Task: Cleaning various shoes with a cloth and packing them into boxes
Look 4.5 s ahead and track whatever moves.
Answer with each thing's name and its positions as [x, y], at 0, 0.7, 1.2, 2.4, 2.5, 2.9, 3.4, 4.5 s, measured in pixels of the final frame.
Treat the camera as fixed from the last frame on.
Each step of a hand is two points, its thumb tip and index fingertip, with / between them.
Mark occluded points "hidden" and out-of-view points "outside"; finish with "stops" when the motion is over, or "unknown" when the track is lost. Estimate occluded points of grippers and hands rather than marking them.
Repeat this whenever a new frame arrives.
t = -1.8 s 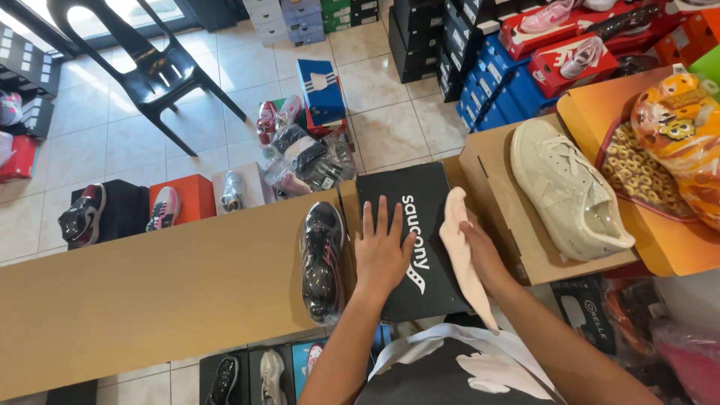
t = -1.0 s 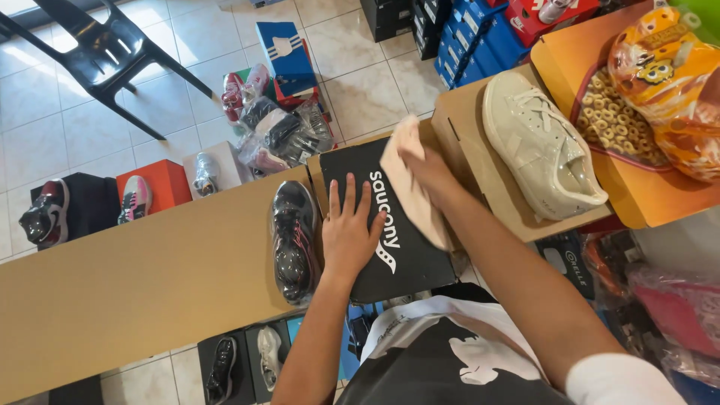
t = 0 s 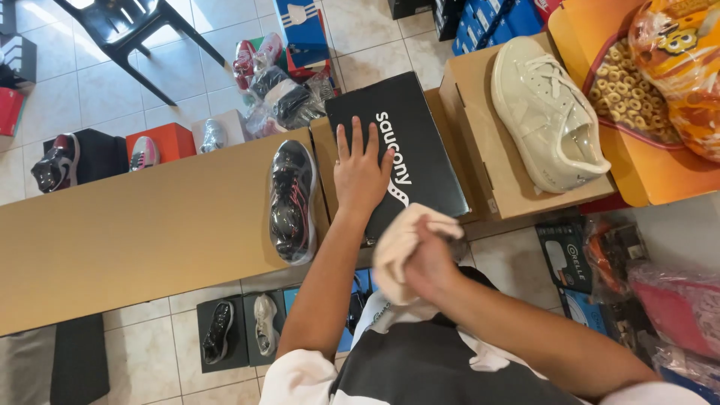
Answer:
peach cleaning cloth: [403, 245] [383, 242] [378, 258] [331, 131] [342, 172] [327, 144] [360, 103] [351, 190]
left hand: [392, 151]/[374, 127] [392, 151]/[373, 127] [392, 155]/[374, 129] [321, 132]/[322, 111] [340, 152]/[342, 140] [316, 124]/[319, 111] [366, 97]/[352, 86] [347, 193]/[335, 177]
right hand: [418, 217]/[424, 229] [398, 216]/[385, 216] [373, 240]/[368, 243] [407, 199]/[406, 159] [407, 201]/[407, 161] [403, 202]/[402, 161] stops

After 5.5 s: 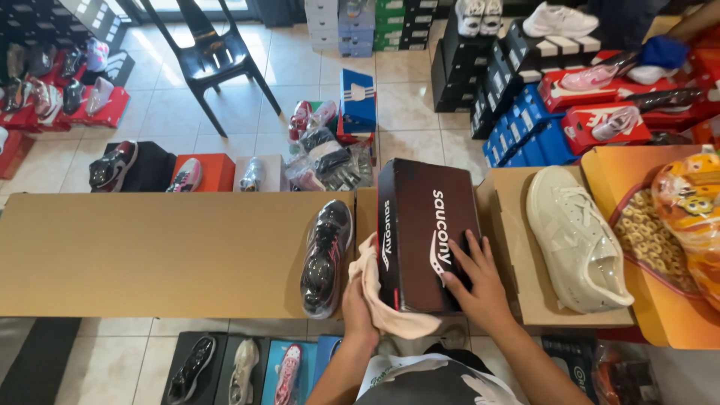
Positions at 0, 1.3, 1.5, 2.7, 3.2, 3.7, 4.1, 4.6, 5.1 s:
peach cleaning cloth: [380, 298] [535, 258] [544, 203] [537, 259] [529, 257] [516, 234] [520, 242] [388, 290] [385, 305]
black Saucony shoe box: [430, 236] [486, 234] [486, 235] [488, 236] [488, 240] [489, 243] [490, 247] [498, 246] [498, 246]
white tissue paper bundle: hidden [467, 229] [467, 229] [467, 229] [467, 229] [467, 229] [467, 229] [467, 229] [432, 243]
left hand: [362, 265]/[373, 256] [576, 286]/[594, 244] [590, 210]/[586, 166] [567, 280]/[583, 245] [549, 294]/[573, 256] [537, 248]/[553, 217] [519, 247]/[543, 239] [408, 242]/[400, 228] [402, 274]/[411, 265]
right hand: [448, 274]/[452, 241] [586, 332]/[608, 298] [585, 332]/[610, 297] [596, 333]/[614, 297] [604, 338]/[623, 302] [606, 337]/[624, 296] [608, 344]/[631, 301] [507, 318]/[507, 287] [430, 274]/[424, 251]

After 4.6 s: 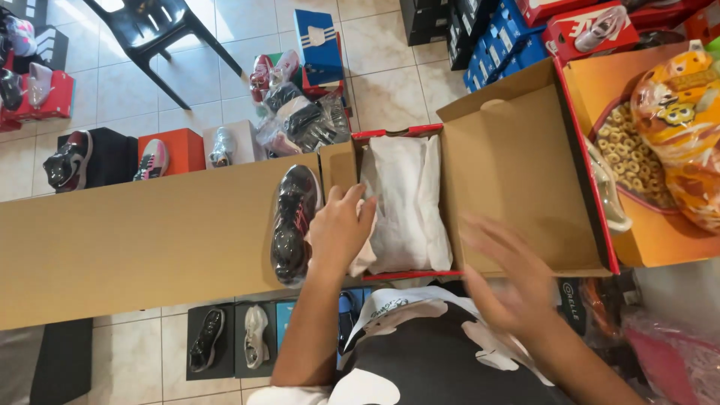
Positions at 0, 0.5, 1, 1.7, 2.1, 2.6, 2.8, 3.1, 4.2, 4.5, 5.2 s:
peach cleaning cloth: [360, 254] [361, 268] [366, 263] [360, 263] [371, 260] [359, 278] [376, 272] [382, 273] [324, 231] [323, 230] [389, 249]
black Saucony shoe box: [461, 194] [461, 194] [461, 194] [463, 192] [407, 188] [417, 188] [424, 189] [430, 187] stops
black and pink sneaker in plastic wrap: [295, 223] [295, 223] [295, 223] [295, 223] [295, 223] [295, 223] [295, 223] [295, 223] [295, 212] [299, 210] [394, 180]
white tissue paper bundle: [405, 202] [398, 199] [415, 192] [411, 199] hidden hidden hidden hidden hidden hidden hidden
left hand: [372, 203]/[364, 190] [373, 235]/[381, 225] [376, 228]/[378, 222] [341, 223]/[352, 228] [351, 231]/[359, 211] [362, 235]/[358, 203] [391, 234]/[381, 194] [393, 234]/[383, 194] [307, 252]/[258, 231] [304, 250]/[270, 232] [367, 207]/[400, 195]
right hand: [471, 267]/[468, 237] [402, 230]/[394, 208] [407, 241]/[401, 208] [555, 251]/[597, 207] [399, 274]/[403, 237] [409, 249]/[411, 206] [408, 248]/[419, 206] [409, 248]/[420, 206] [326, 238]/[322, 200] [324, 238]/[327, 199] [412, 280]/[407, 248]

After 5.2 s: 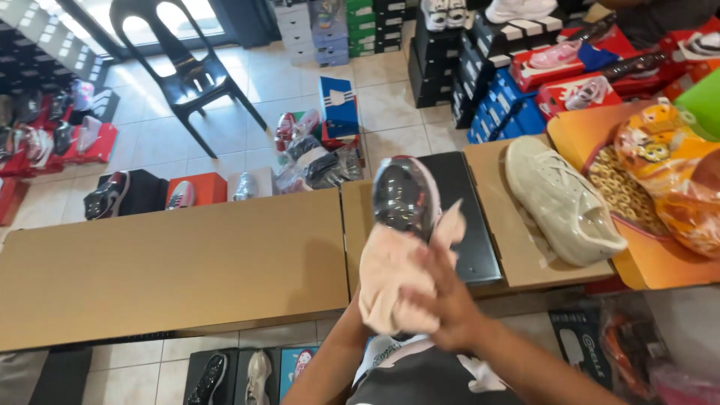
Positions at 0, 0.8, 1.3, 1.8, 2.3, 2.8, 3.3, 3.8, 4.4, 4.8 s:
peach cleaning cloth: [399, 276] [402, 288] [435, 179] [449, 174] [388, 258] [439, 257] [453, 250] [439, 246] [441, 229] [401, 212]
black and pink sneaker in plastic wrap: [405, 219] [396, 222] [425, 281] [422, 272] [381, 205] [354, 232] [402, 245] [390, 243] [427, 284] [438, 274]
left hand: [380, 239]/[410, 230] [383, 275]/[375, 243] [395, 291]/[385, 252] [390, 294]/[377, 257] [384, 263]/[359, 228] [358, 263]/[318, 252] [379, 270]/[357, 236] [378, 287]/[357, 248] [406, 296]/[411, 265] [392, 280]/[391, 238]
right hand: [421, 307]/[417, 274] [434, 322]/[407, 292] [442, 212]/[440, 169] [452, 208]/[437, 199] [411, 284]/[392, 254] [430, 274]/[414, 269] [443, 262]/[423, 224] [418, 251]/[412, 237] [456, 274]/[447, 206] [455, 204]/[408, 205]

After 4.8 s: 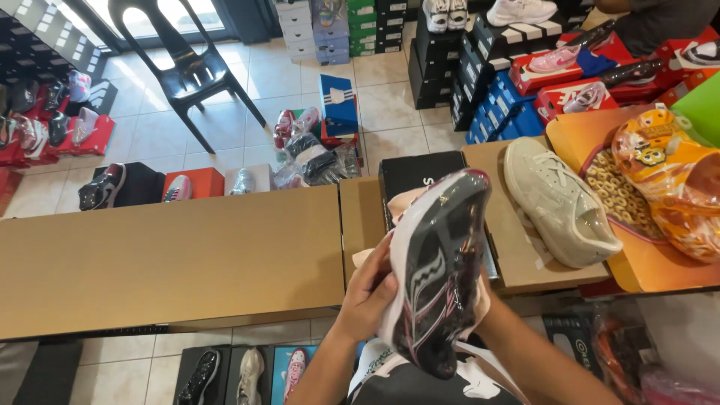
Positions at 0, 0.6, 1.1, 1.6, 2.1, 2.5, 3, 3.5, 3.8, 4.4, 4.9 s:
peach cleaning cloth: [403, 208] [483, 236] [502, 203] [476, 217] [435, 262] [451, 236] [468, 243] [537, 255] [502, 251] [475, 233] [478, 229]
black and pink sneaker in plastic wrap: [439, 270] [421, 214] [406, 237] [409, 218] [399, 199] [397, 199] [434, 203] [439, 210] stops
left hand: [393, 275]/[392, 234] [388, 277]/[363, 232] [361, 275]/[370, 244] [363, 256]/[372, 226] [362, 252]/[370, 217] [372, 249]/[363, 222] [449, 259]/[429, 221] [471, 265]/[449, 227] [467, 271]/[443, 218] stops
right hand: [457, 200]/[409, 201] [456, 247]/[459, 224] [505, 197]/[505, 169] [445, 237]/[434, 227] [420, 229]/[413, 216] [413, 269]/[417, 260] [455, 246]/[449, 228] [540, 261]/[558, 231] [511, 245]/[512, 223] [461, 232]/[477, 204] [465, 230]/[481, 203]

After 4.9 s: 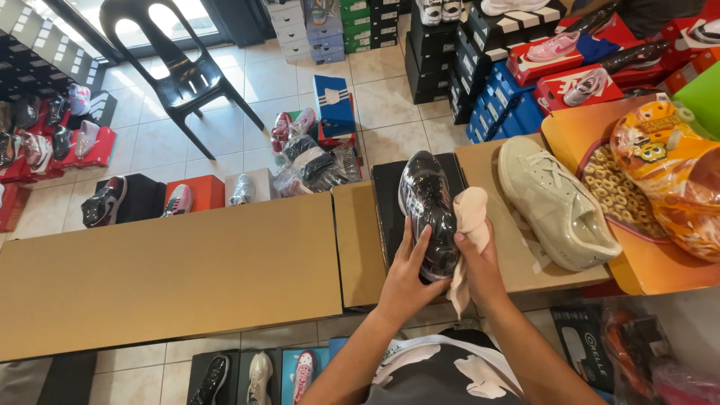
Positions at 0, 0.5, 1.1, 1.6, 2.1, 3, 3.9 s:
peach cleaning cloth: [469, 234] [471, 234] [470, 233] [471, 231] [472, 234] [516, 304] outside
black and pink sneaker in plastic wrap: [429, 216] [428, 215] [428, 214] [430, 215] [428, 218] [428, 249] hidden
left hand: [455, 279]/[429, 226] [455, 278]/[428, 226] [447, 277]/[427, 224] [449, 274]/[428, 222] [450, 278]/[430, 224] [444, 308]/[417, 281] outside
right hand: [456, 235]/[472, 206] [460, 235]/[471, 210] [462, 233]/[468, 211] [463, 231]/[469, 208] [463, 233]/[469, 211] [520, 318]/[539, 283] outside

